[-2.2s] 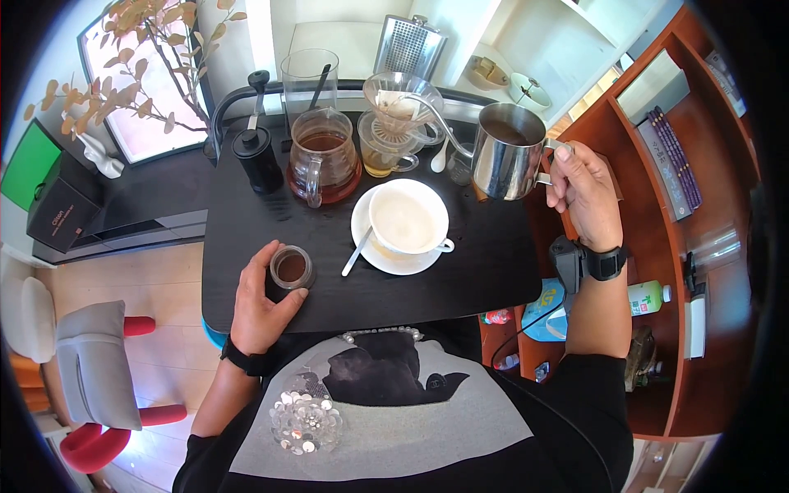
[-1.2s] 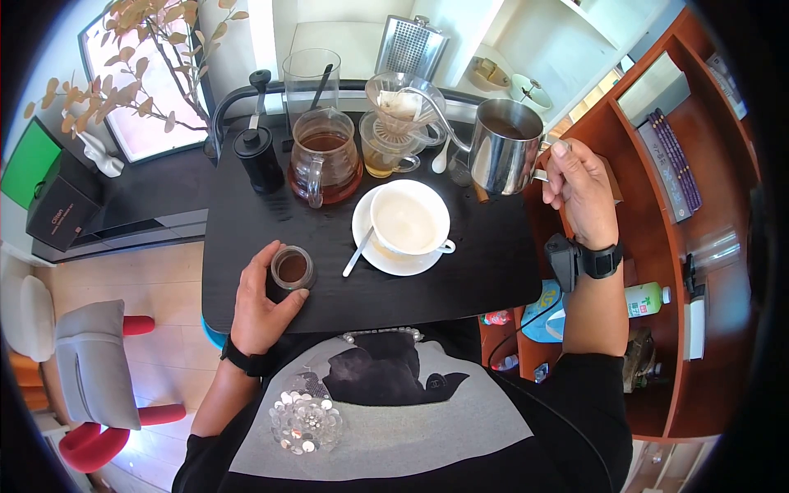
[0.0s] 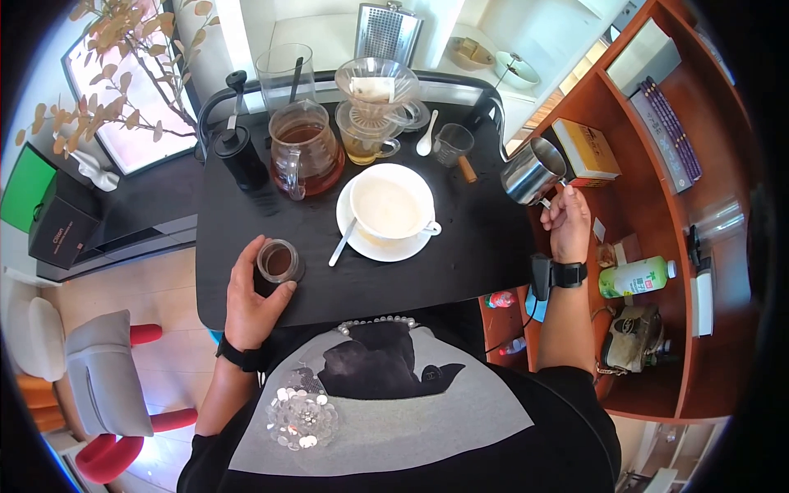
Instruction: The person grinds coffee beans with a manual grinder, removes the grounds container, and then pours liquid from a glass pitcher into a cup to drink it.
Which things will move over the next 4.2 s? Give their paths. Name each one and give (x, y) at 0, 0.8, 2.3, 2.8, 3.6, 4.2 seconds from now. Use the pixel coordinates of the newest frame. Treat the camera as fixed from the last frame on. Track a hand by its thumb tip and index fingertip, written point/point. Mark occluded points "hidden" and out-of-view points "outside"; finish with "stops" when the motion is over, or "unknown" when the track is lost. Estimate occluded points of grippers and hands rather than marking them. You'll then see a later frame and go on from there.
steel gooseneck kettle: (533, 171) (496, 173) stops
small glass grounds jar: (280, 263) (280, 263) (280, 263) (280, 263) (264, 272) (247, 282)
black manual coffee grinder: (240, 157) (240, 157) (238, 151) (202, 185) (247, 220) (246, 216)
left hand: (288, 286)/(261, 241) (284, 283)/(257, 239) (261, 160)/(230, 133) (209, 176)/(206, 160) (275, 236)/(254, 206) (275, 238)/(251, 200)
right hand: (574, 187)/(562, 204) (533, 195)/(524, 192) (321, 328)/(309, 254) (286, 297)/(300, 229) (274, 286)/(284, 225) (267, 250)/(240, 190)

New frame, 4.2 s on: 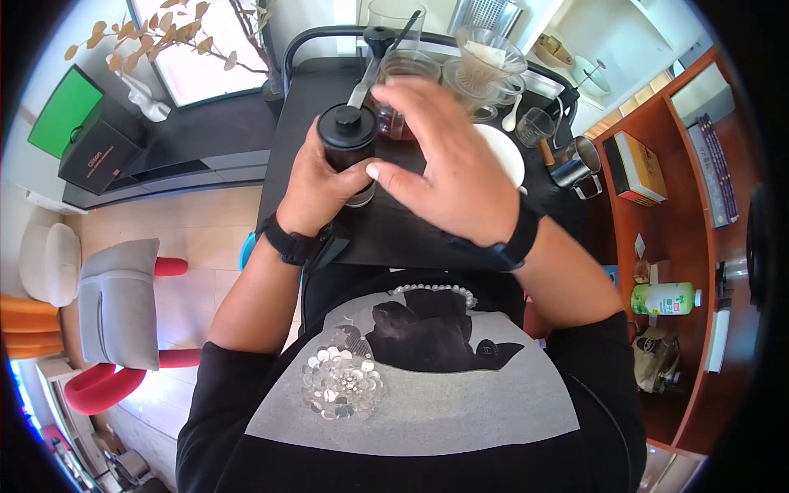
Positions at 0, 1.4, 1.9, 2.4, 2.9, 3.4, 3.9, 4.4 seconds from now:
small glass grounds jar: (359, 195) (277, 201) (275, 225) (284, 204) (285, 210) (297, 192) (324, 154) (347, 139)
black manual coffee grinder: (349, 139) (327, 118) (363, 145) (353, 134) (356, 143) (331, 139) (298, 111) (321, 92)
left hand: (378, 166)/(357, 125) (345, 189)/(317, 121) (354, 224)/(361, 137) (353, 204)/(350, 124) (351, 210)/(354, 128) (361, 187)/(331, 118) (317, 123)/(305, 82) (310, 110)/(333, 70)
right hand: (391, 165)/(387, 95) (333, 87)/(365, 62) (418, 135)/(330, 77) (397, 123)/(299, 76) (354, 136)/(333, 73) (297, 110)/(316, 79) (398, 27)/outside (518, 74)/(511, 84)

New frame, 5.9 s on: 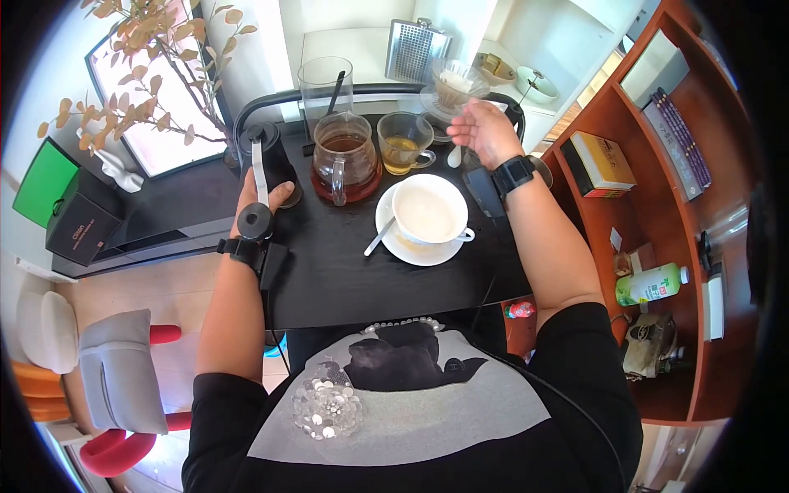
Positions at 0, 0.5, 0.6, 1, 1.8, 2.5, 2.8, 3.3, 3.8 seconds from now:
clear dripper with paper filter: (455, 90) (446, 106) stops
clear glass mug: (403, 142) (403, 142) (403, 142) (403, 142) (405, 142) (449, 136) (457, 148) (461, 165) (459, 170)
right hand: (471, 99)/(463, 110) (458, 116)/(452, 125) (456, 118)/(450, 127) (462, 130)/(458, 133) (430, 149)/(427, 158) (480, 148)/(474, 160) (487, 167)/(483, 175) (488, 188)/(488, 191) (487, 193)/(490, 191)

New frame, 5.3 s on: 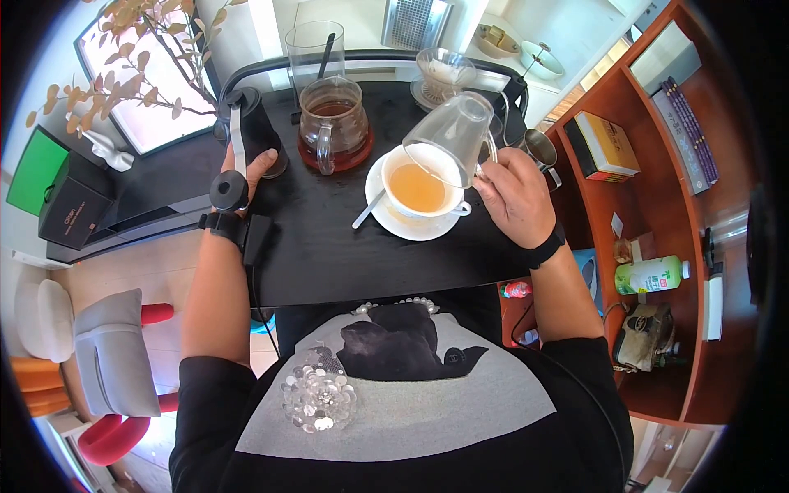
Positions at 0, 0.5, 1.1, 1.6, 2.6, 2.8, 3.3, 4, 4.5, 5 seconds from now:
clear glass mug: (450, 138) (472, 93) (411, 102) (404, 104) stops
white ceramic cup: (422, 185) (422, 185) (422, 185) (422, 185) (416, 182) (417, 181) (415, 182) (420, 186) (496, 167) (578, 139)
right hand: (479, 183)/(488, 170) (505, 119)/(494, 123) (441, 108)/(434, 120) (431, 113)/(423, 123) (455, 197)/(453, 199) (457, 206)/(454, 214) (455, 216)/(449, 226) (462, 211)/(458, 221) (542, 197)/(533, 204) (606, 168)/(598, 172)

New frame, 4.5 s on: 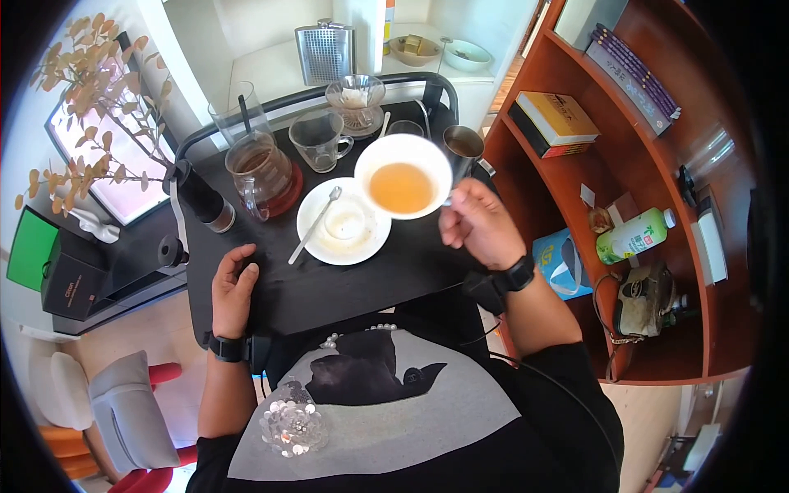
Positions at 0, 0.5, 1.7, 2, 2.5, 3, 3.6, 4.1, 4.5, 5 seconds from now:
white ceramic cup: (403, 176) (493, 120) (495, 120) (495, 120) (494, 122) (492, 122) (441, 157) (348, 205) (343, 206) (338, 206)
metal teaspoon: (316, 224) (316, 224) (316, 224) (316, 224) (316, 224) (316, 224) (316, 224) (304, 229) (301, 226) (301, 234)
left hand: (254, 268)/(252, 248) (251, 268)/(252, 248) (252, 269)/(251, 249) (251, 270)/(251, 249) (251, 270)/(251, 249) (252, 269)/(251, 249) (284, 265)/(278, 256) (289, 253)/(281, 257) (288, 241)/(279, 248) (292, 238)/(285, 244)
right hand: (457, 191)/(451, 201) (534, 139)/(527, 147) (518, 139)/(520, 146) (517, 143)/(520, 147) (510, 147)/(518, 146) (505, 152)/(513, 150) (494, 171)/(488, 182) (395, 212)/(391, 228) (389, 212)/(386, 228) (388, 212)/(381, 229)

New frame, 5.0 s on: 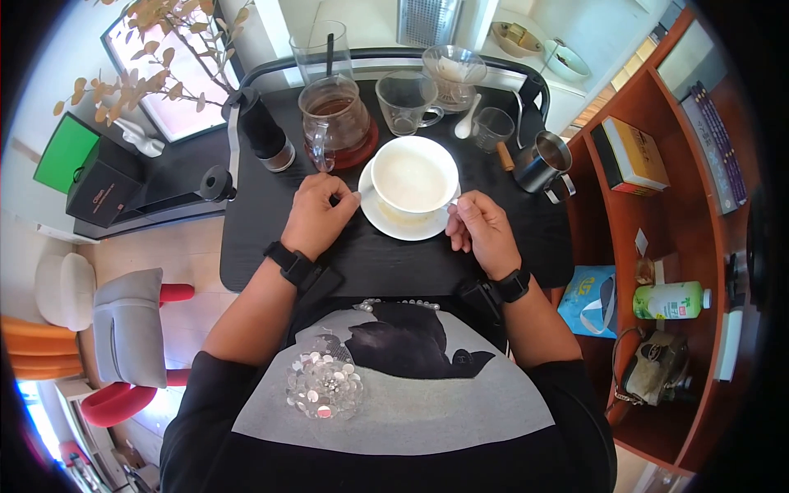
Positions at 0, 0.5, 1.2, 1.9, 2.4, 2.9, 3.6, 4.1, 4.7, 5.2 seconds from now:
left hand: (354, 197)/(345, 202) (311, 211)/(308, 203) (318, 200)/(313, 185) (326, 154)/(322, 159) (323, 153)/(322, 155) (322, 160)/(322, 156) stops

